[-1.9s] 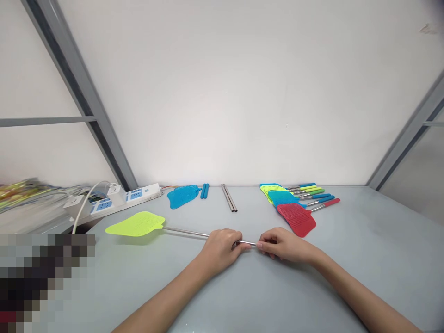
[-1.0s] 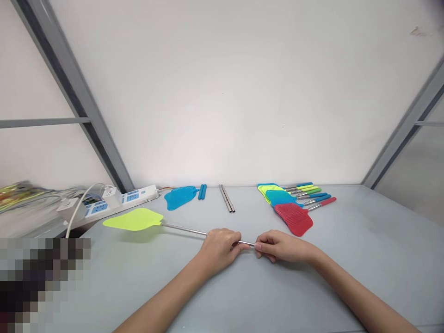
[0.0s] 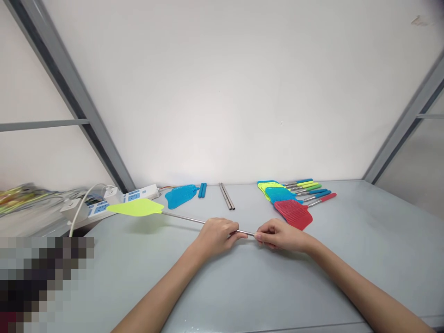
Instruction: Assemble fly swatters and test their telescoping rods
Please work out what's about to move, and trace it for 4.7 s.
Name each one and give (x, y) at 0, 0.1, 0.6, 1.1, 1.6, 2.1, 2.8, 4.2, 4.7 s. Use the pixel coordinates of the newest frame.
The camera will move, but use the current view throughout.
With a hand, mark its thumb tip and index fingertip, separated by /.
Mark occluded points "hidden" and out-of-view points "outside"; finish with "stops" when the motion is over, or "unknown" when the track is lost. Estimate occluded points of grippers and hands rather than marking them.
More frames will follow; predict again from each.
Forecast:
neon yellow telescoping fly swatter: (195, 220) (195, 219) (194, 220) (192, 219) (191, 221) (189, 223) (193, 226) (195, 230) (197, 227)
left hand: (246, 235)/(231, 238) (245, 235)/(230, 238) (242, 233)/(227, 236) (239, 232)/(223, 235) (236, 233)/(221, 236) (235, 233)/(222, 236) (239, 235)/(237, 235) (246, 239)/(244, 243) (249, 240)/(245, 244)

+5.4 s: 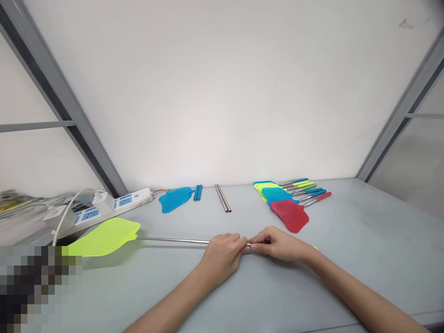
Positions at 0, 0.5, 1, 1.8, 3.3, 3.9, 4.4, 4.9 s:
neon yellow telescoping fly swatter: (191, 241) (190, 242) (189, 240) (191, 234) (191, 221) stops
left hand: (245, 246)/(239, 253) (243, 246)/(241, 253) (242, 245)/(240, 252) (244, 243)/(238, 250) (237, 229)/(227, 238) (234, 228)/(223, 236) (232, 226)/(222, 236) (230, 226)/(221, 236)
right hand: (253, 248)/(266, 259) (251, 251)/(252, 262) (251, 250)/(253, 262) (250, 244)/(256, 259) (255, 238)/(268, 247) (260, 237)/(273, 244) (265, 235)/(278, 241) (267, 234)/(281, 240)

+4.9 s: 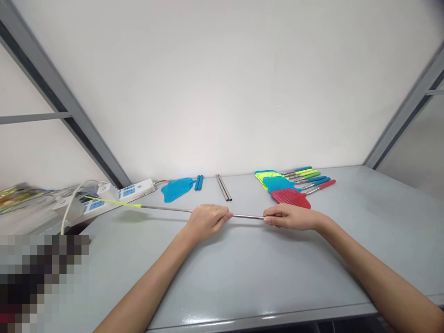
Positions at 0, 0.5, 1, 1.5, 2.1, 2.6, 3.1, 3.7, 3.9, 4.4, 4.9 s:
neon yellow telescoping fly swatter: (188, 212) (189, 214) (191, 221) stops
left hand: (229, 213)/(220, 223) (231, 215)/(222, 226) (232, 220)/(223, 232) (232, 220)/(224, 231) (233, 224)/(228, 231) (234, 224)/(227, 232) (234, 225)/(229, 232) (234, 224)/(230, 233) (234, 225)/(230, 233) (234, 224)/(230, 232) (231, 223)/(234, 227)
right hand: (266, 220)/(280, 227) (264, 222)/(274, 229) (262, 224)/(268, 232) stops

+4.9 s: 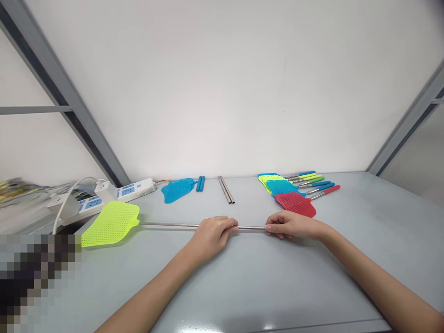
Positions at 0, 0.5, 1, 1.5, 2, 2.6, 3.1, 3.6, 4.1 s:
left hand: (235, 227)/(238, 232) (236, 227)/(237, 233) (236, 228)/(236, 232) (236, 227)/(235, 231) (239, 230)/(235, 232) (253, 239)/(248, 246) (254, 240)/(244, 245) (250, 235)/(242, 241) (248, 230)/(240, 238)
right hand: (267, 228)/(272, 237) (266, 229)/(271, 238) (267, 229)/(270, 238) (273, 231)/(279, 241) (266, 229)/(271, 243) (257, 237)/(259, 250) (256, 236)/(263, 252) (258, 235)/(265, 248) (263, 233)/(272, 244)

